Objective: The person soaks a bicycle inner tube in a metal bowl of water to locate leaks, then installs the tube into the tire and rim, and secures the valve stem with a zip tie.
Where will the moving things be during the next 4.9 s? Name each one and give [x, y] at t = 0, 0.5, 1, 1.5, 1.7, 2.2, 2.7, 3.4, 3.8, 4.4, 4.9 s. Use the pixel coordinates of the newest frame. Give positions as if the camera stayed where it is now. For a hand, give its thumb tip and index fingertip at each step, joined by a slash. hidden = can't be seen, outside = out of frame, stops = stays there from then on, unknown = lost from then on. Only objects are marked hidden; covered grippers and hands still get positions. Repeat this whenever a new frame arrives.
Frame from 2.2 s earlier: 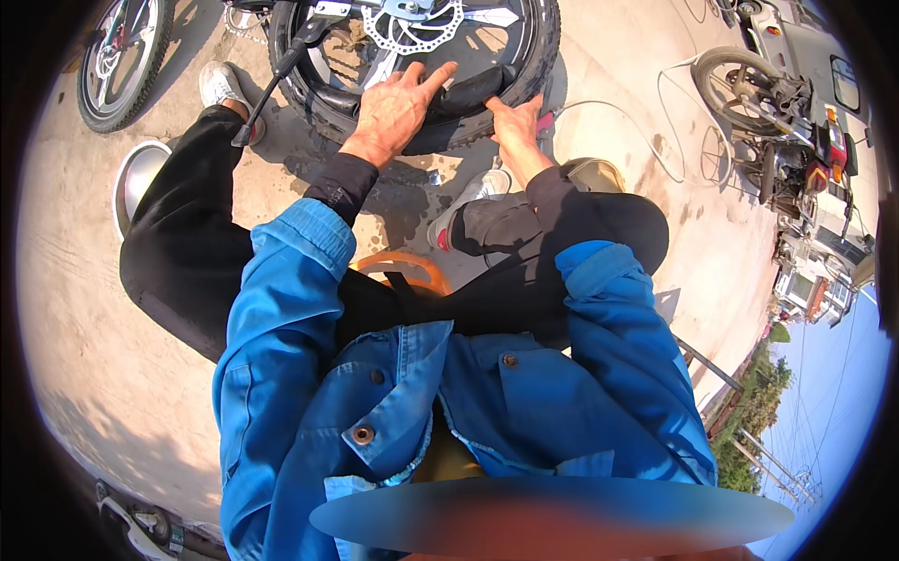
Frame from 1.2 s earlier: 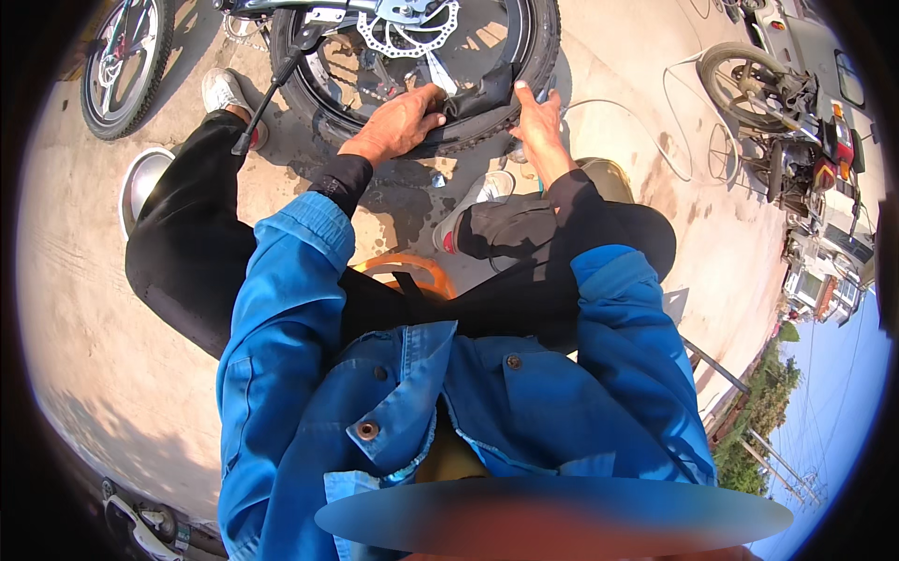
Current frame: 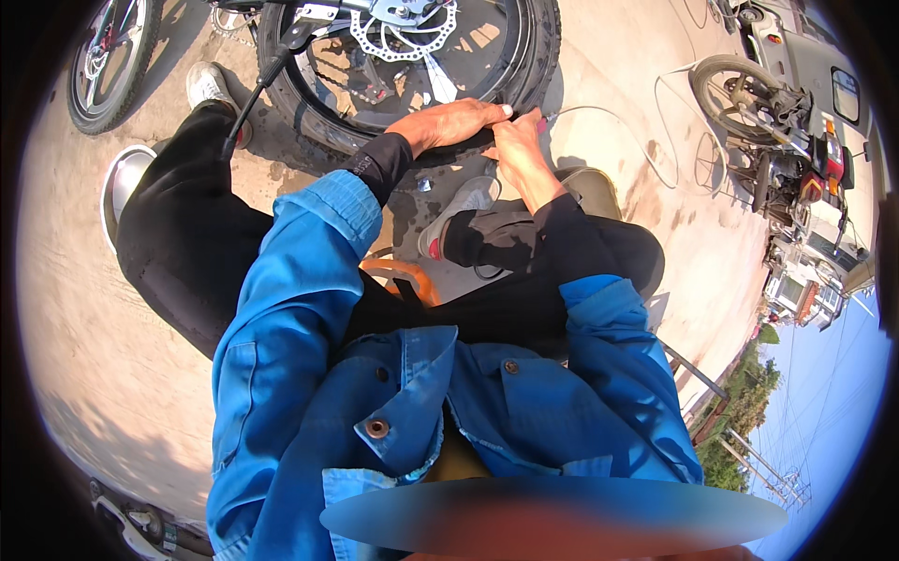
left hand: [507, 107]/[497, 126] [533, 96]/[514, 85] [448, 155]/[442, 125] [422, 128]/[420, 106] [453, 103]/[459, 84] [462, 100]/[462, 98] [461, 104]/[461, 98] [367, 127]/[361, 128] [359, 128]/[355, 124] [340, 122]/[360, 117] [307, 107]/[314, 114]
right hand: [483, 114]/[533, 110] [483, 108]/[519, 97] [504, 87]/[529, 89] [507, 89]/[491, 92] [517, 90]/[503, 92] [512, 81]/[517, 94] [510, 92]/[509, 100] [490, 104]/[488, 112] [507, 90]/[526, 108] [515, 89]/[529, 96] [524, 77]/[522, 85]

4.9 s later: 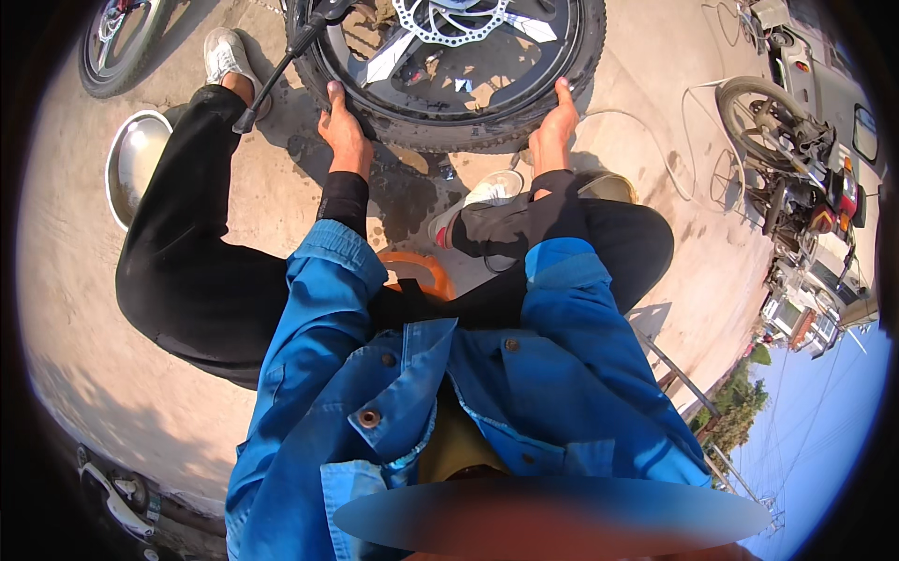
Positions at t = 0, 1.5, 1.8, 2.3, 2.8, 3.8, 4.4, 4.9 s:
bicycle rear wheel with black tire and disc brake: [448, 56] [442, 55] [444, 50] [445, 36] [439, 42] stops
left hand: [333, 82]/[338, 90] [314, 51]/[314, 79] [310, 50]/[313, 62] [471, 178]/[455, 173] [453, 152]/[442, 117] [442, 147]/[437, 117] [461, 141]/[468, 119] [449, 149]/[460, 123]
right hand: [561, 76]/[556, 83] [579, 3]/[583, 17] [577, 77]/[581, 87] [533, 94]/[529, 105] [534, 94]/[526, 107] [533, 94]/[514, 118] [534, 93]/[520, 111] [542, 93]/[524, 99]

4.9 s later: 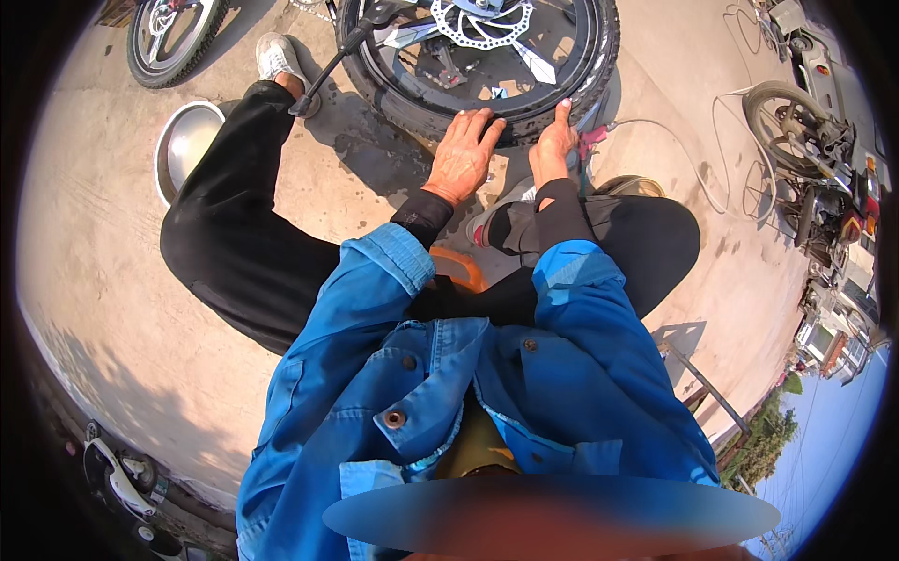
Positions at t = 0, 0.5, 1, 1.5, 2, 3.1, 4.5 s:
left hand: [487, 148]/[496, 123] [487, 150]/[484, 126] [434, 119]/[396, 118] [391, 93]/[401, 99] [443, 96]/[437, 93] [506, 101]/[496, 99] [489, 96]/[487, 94]
right hand: [572, 97]/[556, 105] [567, 98]/[560, 110] [581, 109]/[566, 102] [562, 111]/[549, 109] [534, 104]/[527, 112] [538, 111]/[534, 128] [560, 105]/[542, 104]

